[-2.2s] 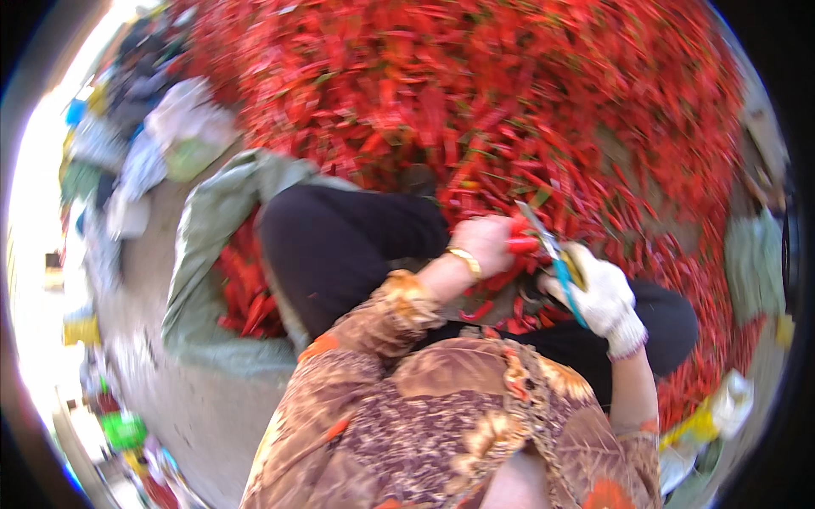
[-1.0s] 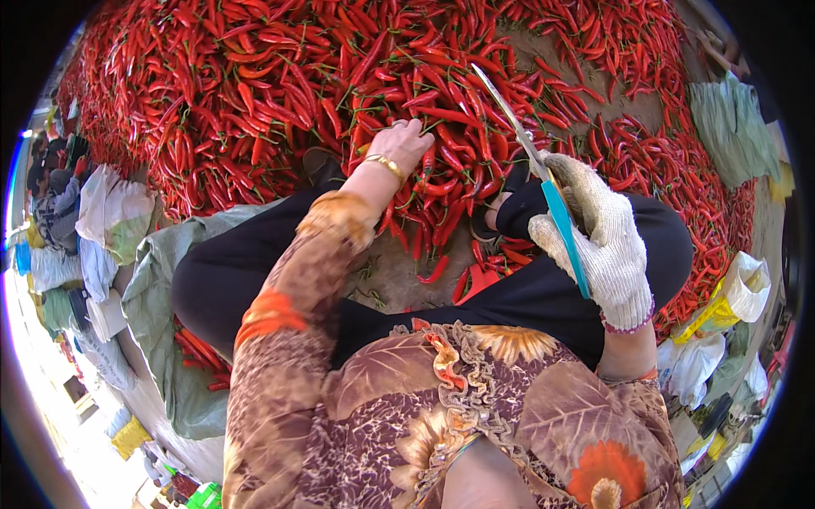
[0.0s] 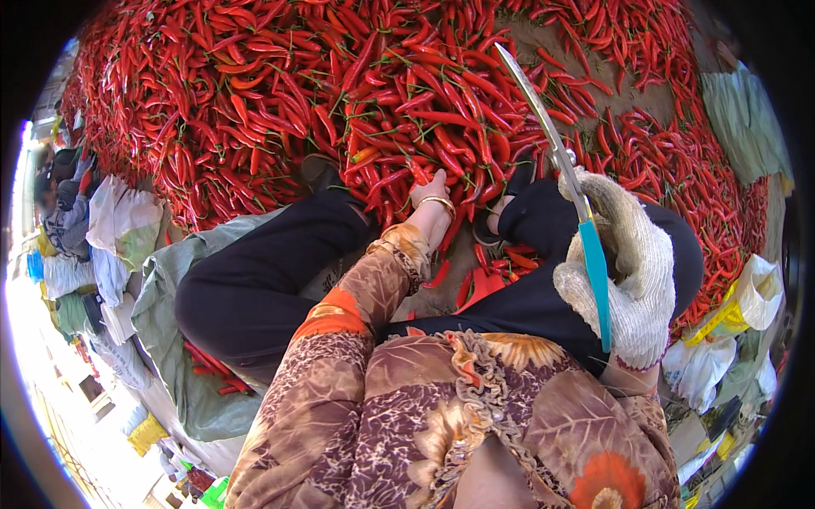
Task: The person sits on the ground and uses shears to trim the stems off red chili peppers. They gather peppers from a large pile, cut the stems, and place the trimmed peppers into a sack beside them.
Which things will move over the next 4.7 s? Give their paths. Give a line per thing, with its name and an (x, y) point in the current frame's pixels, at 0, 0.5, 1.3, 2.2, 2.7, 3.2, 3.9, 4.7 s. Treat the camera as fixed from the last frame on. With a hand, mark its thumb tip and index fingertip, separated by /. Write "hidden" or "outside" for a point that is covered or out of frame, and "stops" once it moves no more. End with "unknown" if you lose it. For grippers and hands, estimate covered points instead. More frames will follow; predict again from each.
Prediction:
shears with teal and yellow handles: (577, 197) (570, 200) (575, 200) (558, 194) (558, 189) (563, 190) (558, 193) (555, 193)
bunch of red chili peppers: (419, 176) (406, 140) (448, 167) (420, 165) (424, 165) (419, 194) (382, 194) (391, 169)
left hand: (440, 168)/(435, 178) (407, 150)/(407, 138) (440, 161)/(448, 159) (397, 159)/(416, 137) (404, 160)/(407, 149) (402, 193)/(416, 175) (405, 205)/(400, 201) (407, 192)/(400, 159)
right hand: (546, 277)/(575, 181) (553, 275)/(580, 182) (555, 273)/(586, 178) (552, 267)/(577, 174) (553, 258)/(577, 171) stops

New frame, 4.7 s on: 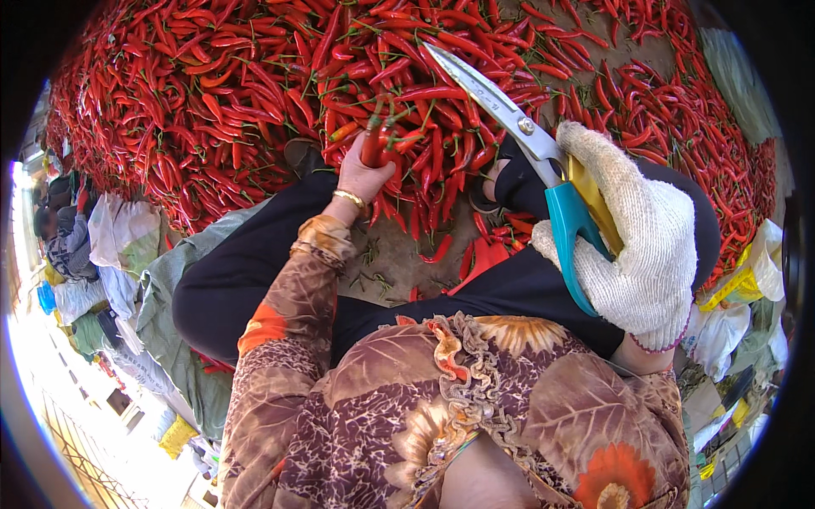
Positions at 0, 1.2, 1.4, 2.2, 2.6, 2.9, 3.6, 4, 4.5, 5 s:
shears with teal and yellow handles: (544, 158) (405, 185) (391, 199) (402, 188) (394, 163) (384, 174) (431, 122) (431, 167) (455, 212) (452, 214)
bunch of red chili peppers: (376, 144) (361, 201) (348, 208) (385, 255) (358, 206) (375, 222) (366, 199) (325, 182) (338, 182) (349, 183)
left hand: (394, 165)/(384, 132) (386, 210)/(403, 175) (364, 214)/(379, 184) (401, 305)/(420, 247) (391, 226)/(387, 180) (399, 247)/(402, 193) (401, 231)/(389, 190) (364, 201)/(345, 176) (380, 207)/(359, 179) (386, 206)/(363, 177)
right hand: (552, 231)/(570, 132) (427, 210)/(411, 149) (422, 223)/(399, 174) (422, 253)/(407, 160) (399, 228)/(401, 142) (386, 228)/(394, 149) (421, 178)/(439, 123) (432, 228)/(452, 158) (471, 267)/(480, 190) (467, 269)/(475, 194)

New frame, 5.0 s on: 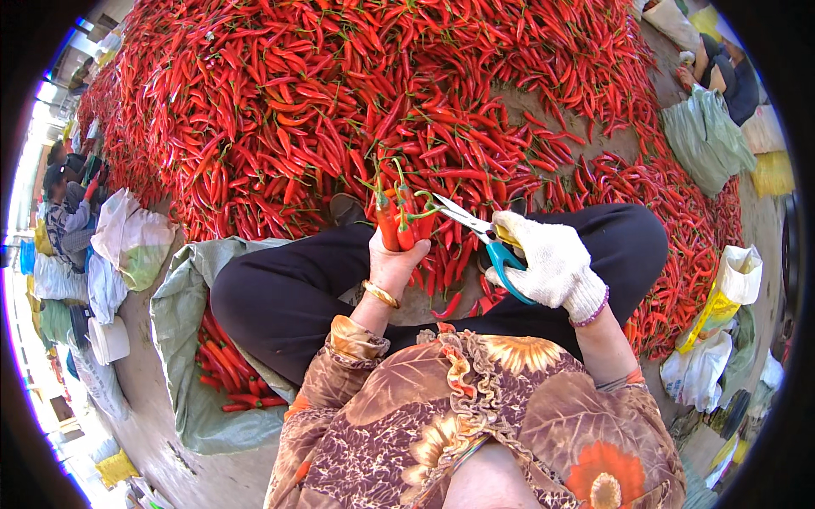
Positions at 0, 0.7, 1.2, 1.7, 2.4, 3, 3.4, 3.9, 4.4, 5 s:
shears with teal and yellow handles: (488, 235) (478, 241) (464, 242) (462, 244) (474, 238) (494, 217) (485, 231) (484, 236) (496, 227) (489, 227)
bunch of red chili peppers: (402, 221) (394, 218) (405, 223) (407, 224) (408, 231) (422, 230) (432, 236) (434, 239) (424, 229) (428, 231)
left hand: (429, 243)/(413, 219) (424, 238)/(415, 219) (442, 246)/(434, 224) (443, 248)/(438, 227) (436, 245)/(418, 221) (437, 246)/(417, 215) (444, 256)/(424, 215) (446, 260)/(436, 226) (440, 253)/(427, 224) (443, 255)/(432, 225)
right hand: (497, 275)/(503, 222) (485, 286)/(490, 228) (469, 284)/(478, 227) (466, 285)/(472, 228) (482, 278)/(486, 223) (492, 257)/(504, 214) (489, 264)/(499, 220) (490, 276)/(499, 221) (491, 265)/(499, 225) (484, 260)/(497, 224)

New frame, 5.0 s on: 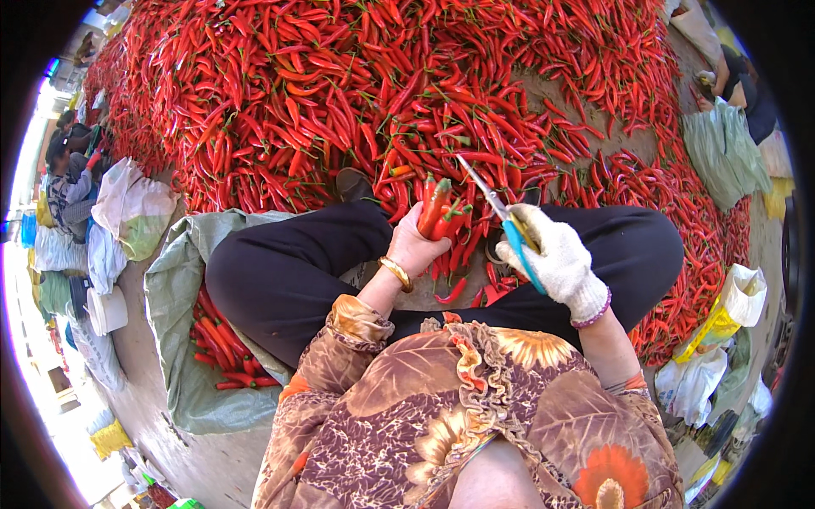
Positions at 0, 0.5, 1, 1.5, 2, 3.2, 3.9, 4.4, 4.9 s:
shears with teal and yellow handles: (504, 216) (487, 237) (486, 241) (508, 219) (546, 205) (490, 276) (489, 281) (499, 271) (497, 270)
bunch of red chili peppers: (438, 214) (429, 207) (433, 208) (364, 192) (193, 319) hidden hidden hidden hidden
bunch of red chili peppers: hidden hidden hidden hidden hidden (405, 198) (410, 204) (434, 210) (459, 184)
left hand: (452, 240)/(443, 208) (447, 235)/(440, 208) (452, 234)/(443, 203) (398, 210)/(360, 174) (190, 329)/(148, 319) (412, 215)/(390, 194) (424, 222)/(387, 190) (440, 223)/(430, 203) (470, 189)/(468, 185)
right hand: (497, 251)/(513, 213) (491, 275)/(502, 225) (490, 275)/(501, 233) (503, 252)/(502, 208) (535, 246)/(547, 201) (528, 292)/(509, 251) (531, 294)/(514, 259) (531, 288)/(519, 250) (535, 291)/(521, 256)

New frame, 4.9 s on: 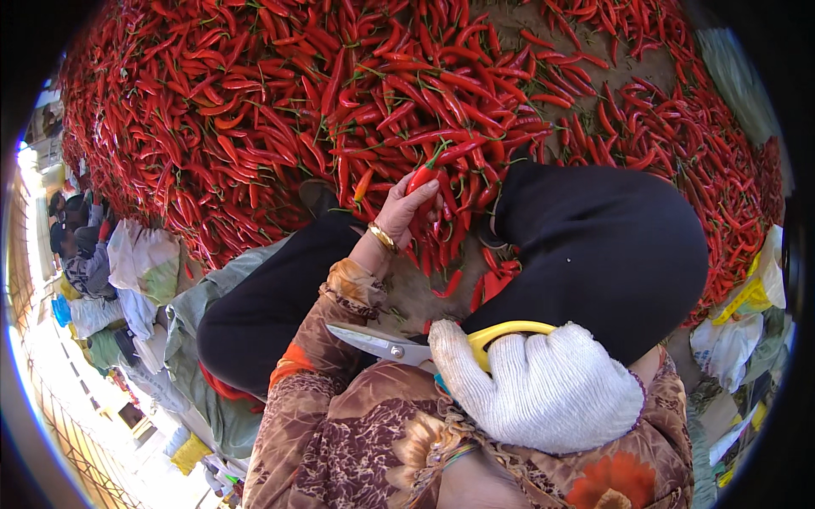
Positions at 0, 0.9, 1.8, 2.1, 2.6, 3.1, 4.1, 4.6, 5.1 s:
shears with teal and yellow handles: (428, 354) (430, 349) (438, 339) (439, 334) (448, 340) (454, 341) (460, 330) stops
bunch of red chili peppers: (422, 178) (392, 178) (429, 146) (456, 148) (401, 207) (408, 217) (448, 180) (445, 121) (442, 194)
left hand: (435, 183)/(435, 174) (409, 168)/(407, 168) (430, 150)/(424, 128) (442, 135)/(449, 125) (410, 209)/(393, 200) (402, 215)/(402, 197) (441, 163)/(457, 139) (445, 137)/(424, 103) (431, 180)/(449, 146)
right hand: (482, 368)/(459, 333) (493, 362)/(462, 323) (509, 356)/(474, 314) (509, 361)/(476, 314) (508, 358)/(482, 316) (508, 358)/(488, 317) (504, 351)/(483, 309) (510, 351)/(488, 312) (503, 345)/(485, 306)

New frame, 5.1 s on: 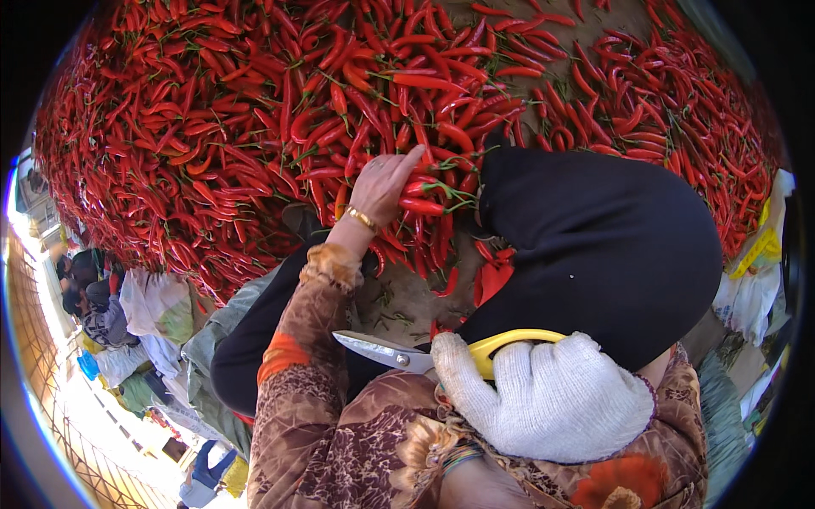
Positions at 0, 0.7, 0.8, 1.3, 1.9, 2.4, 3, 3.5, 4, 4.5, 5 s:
shears with teal and yellow handles: (432, 363) (443, 351) (442, 349) (477, 275) (439, 325) (433, 213) (350, 262) (364, 253) (363, 256) (373, 232) (415, 253)
bunch of red chili peppers: (419, 196) (434, 173) (431, 176) (403, 186) (313, 285) (312, 301) (335, 292) (342, 286) (347, 287) (358, 291) (316, 276)
left hand: (406, 183)/(416, 145) (414, 164)/(433, 148) (412, 164)/(432, 148) (401, 198)/(389, 172) (355, 306)/(341, 270) (350, 327)/(342, 284) (358, 314)/(345, 266) (362, 316)/(371, 269) (374, 320)/(366, 267) (397, 330)/(398, 273) (358, 292)/(348, 270)
right hand: (479, 368)/(450, 335) (500, 364)/(465, 330) (501, 365)/(465, 328) (504, 320)/(481, 262) (462, 377)/(465, 304) (425, 286)/(425, 198) (371, 317)/(350, 243) (392, 278)/(356, 237) (386, 316)/(357, 240) (386, 291)/(370, 218) (414, 329)/(413, 233)

